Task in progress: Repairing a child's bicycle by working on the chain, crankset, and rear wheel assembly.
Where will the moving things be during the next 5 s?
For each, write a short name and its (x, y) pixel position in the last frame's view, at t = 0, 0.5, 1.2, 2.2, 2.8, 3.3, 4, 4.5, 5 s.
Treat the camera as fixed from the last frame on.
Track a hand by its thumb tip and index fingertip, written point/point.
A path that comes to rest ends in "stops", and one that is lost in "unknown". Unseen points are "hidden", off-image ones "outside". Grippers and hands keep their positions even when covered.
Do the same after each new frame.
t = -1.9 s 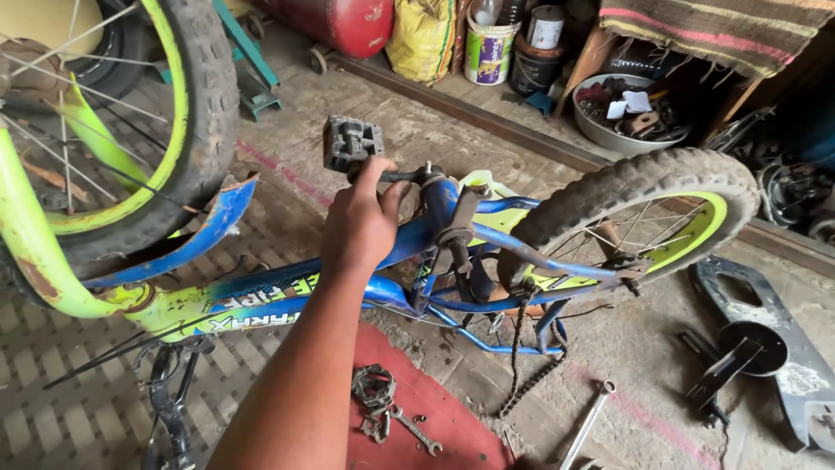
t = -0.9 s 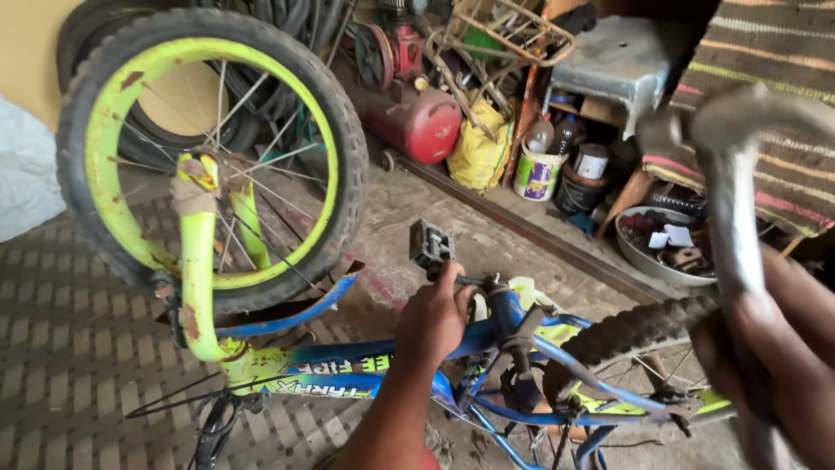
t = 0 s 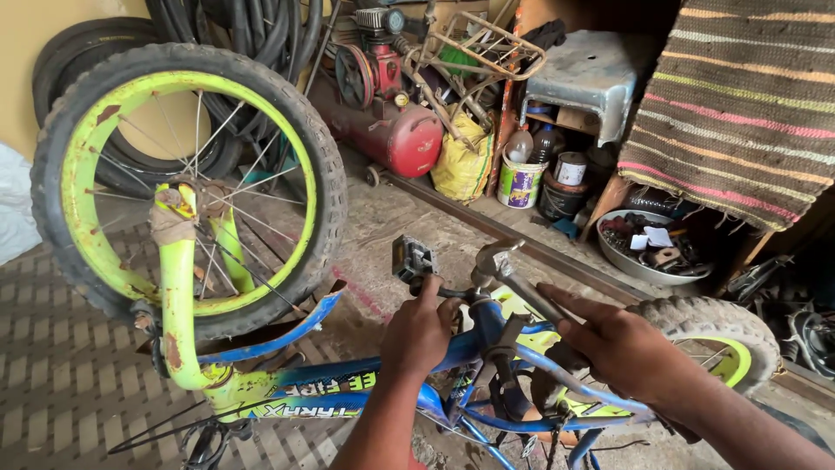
crank arm with black pedal: (424, 274) (426, 278) (425, 276) (418, 281) (410, 279) (425, 264) (363, 447) outside outside
steel claw hammer: (532, 295) (729, 268) (527, 291) (583, 290) hidden hidden outside outside outside
left hand: (456, 297)/(440, 287) (454, 301)/(443, 289) (455, 298)/(442, 287) (450, 292)/(442, 287) (422, 277)/(417, 283) (460, 287)/(451, 276) (378, 463)/(353, 436) outside outside
right hand: (553, 326)/(547, 290) (672, 252)/(659, 252) (557, 317)/(543, 280) (610, 358)/(604, 317) unknown

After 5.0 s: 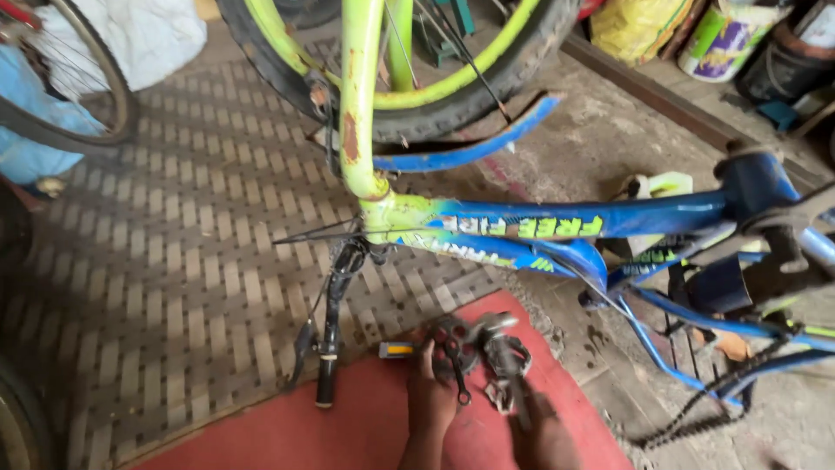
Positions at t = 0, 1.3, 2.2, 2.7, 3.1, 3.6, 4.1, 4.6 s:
blue and neon green child's bicycle: (639, 218) (613, 213) (630, 171) (632, 166) (620, 179) (619, 182) (615, 230) (585, 202)
crank arm with black pedal: (437, 355) (456, 363) hidden hidden hidden hidden hidden hidden
steel claw hammer: (509, 368) (594, 371) (574, 397) stops
neon green bicycle seat with post: (659, 202) (659, 202) (659, 202) (626, 243) (574, 234) (596, 183) stops
left hand: (436, 373)/(431, 342) (577, 236)/(524, 207) (587, 197)/(558, 156) (581, 190)/(561, 144) (572, 200)/(551, 152) (551, 229)/(542, 167) (547, 280)/(522, 226) (548, 237)/(513, 192)
right hand: (514, 420)/(521, 381) (551, 370)/(558, 349) (564, 410)/(569, 389) (546, 280)/(575, 279) (497, 273)/(526, 256) (557, 397)/(561, 376) outside/(701, 423) outside

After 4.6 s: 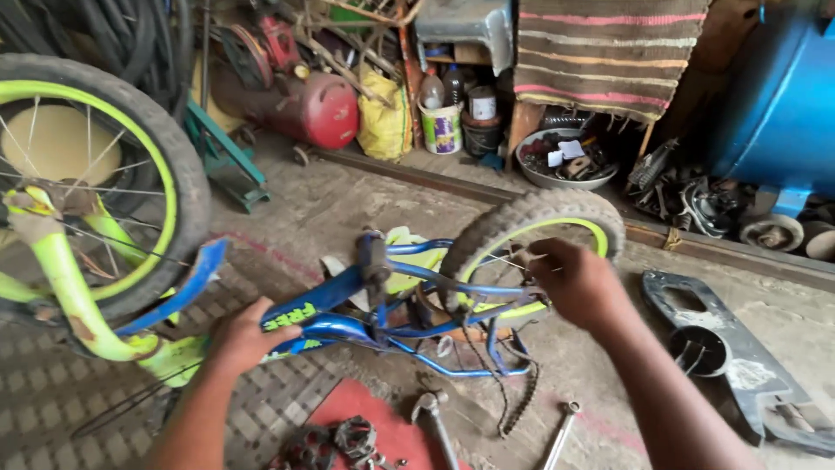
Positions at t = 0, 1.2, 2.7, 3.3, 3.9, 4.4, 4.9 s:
blue and neon green child's bicycle: (329, 295) (336, 288) (353, 291) stops
long steel ring spanner: (560, 439) (560, 439) (625, 419) (533, 375) (503, 347) (493, 332) (496, 322)
left hand: (299, 332)/(272, 311) (329, 304)/(313, 283) (475, 275)/(451, 237) stops
right hand: (533, 269)/(534, 249) (547, 313)/(552, 320) (608, 442)/(605, 439) (552, 350)/(537, 352) (542, 327)/(527, 323) (539, 318)/(521, 308) (501, 316)/(486, 320)

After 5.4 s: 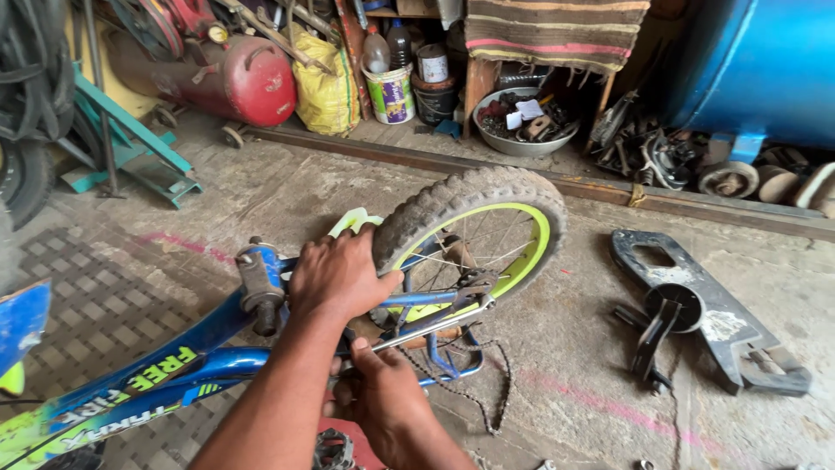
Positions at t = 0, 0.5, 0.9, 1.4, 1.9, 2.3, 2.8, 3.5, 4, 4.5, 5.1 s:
long steel ring spanner: (415, 334) (423, 331) (422, 333) (420, 344) (446, 356) (469, 347) (530, 322) (451, 314) (513, 343) (564, 256) (436, 353)
right hand: (360, 336)/(343, 352) (357, 337)/(343, 348) (353, 343)/(346, 352) (355, 360)/(355, 367) (402, 386)/(408, 390) (438, 379)/(442, 387) (539, 334)/(552, 330) (390, 335)/(390, 318) (524, 379)/(515, 379) (637, 222)/(628, 211) (376, 417)/(366, 403)

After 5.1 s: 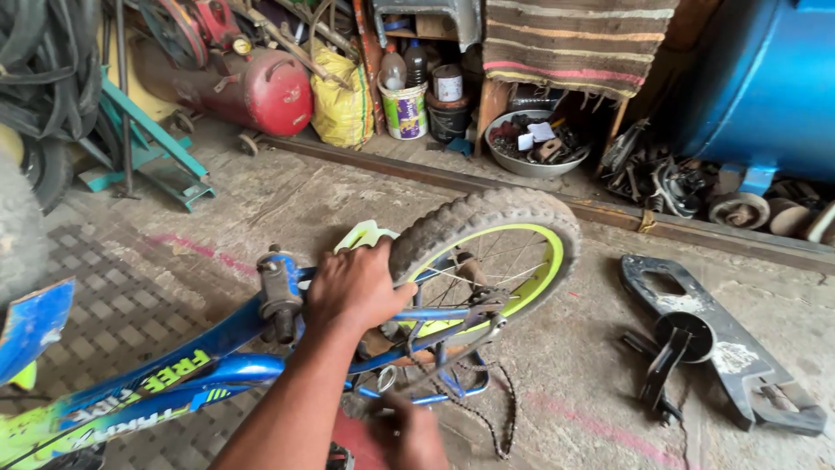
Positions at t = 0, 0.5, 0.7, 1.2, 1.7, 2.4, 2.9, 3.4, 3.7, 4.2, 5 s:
long steel ring spanner: (446, 364) (551, 333) (568, 301) (512, 273) (449, 364) (584, 276) (441, 343) (506, 353) (565, 302) (461, 273) (530, 339)
right hand: (385, 424)/(376, 410) (584, 348)/(584, 346) (629, 293)/(630, 289) (533, 248)/(533, 226) (401, 435)/(400, 413) (603, 262)/(596, 272) (384, 369)/(385, 345) (493, 387)/(489, 374) (615, 298)/(601, 305) (459, 288)/(459, 263) (504, 368)/(515, 343)

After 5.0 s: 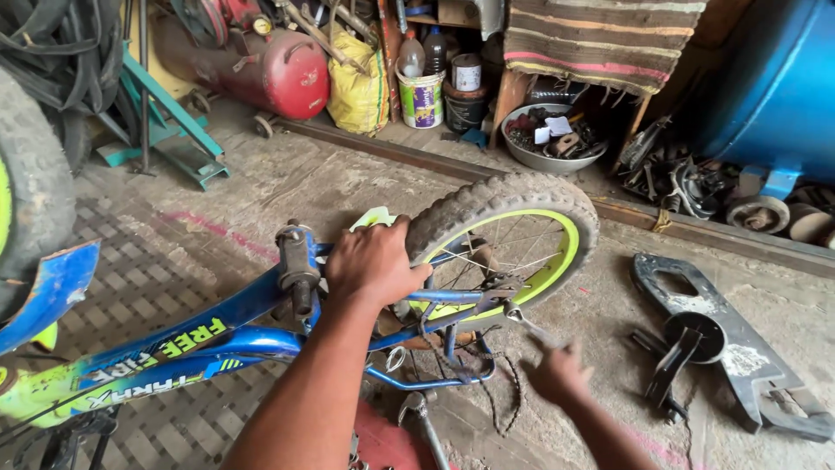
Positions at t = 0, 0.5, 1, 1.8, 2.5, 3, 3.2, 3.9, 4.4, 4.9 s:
long steel ring spanner: (541, 336) (579, 294) (568, 297) (558, 310) (584, 294) (445, 314) (471, 335) (492, 280) (549, 326) (438, 344)
right hand: (513, 363)/(525, 339) (557, 320)/(583, 311) (569, 306)/(583, 317) (566, 314)/(560, 317) (558, 295)/(556, 298) (448, 330)/(444, 306) (441, 367)/(436, 346) (498, 297)/(498, 270) (527, 352)/(530, 324) (445, 350)/(441, 329)

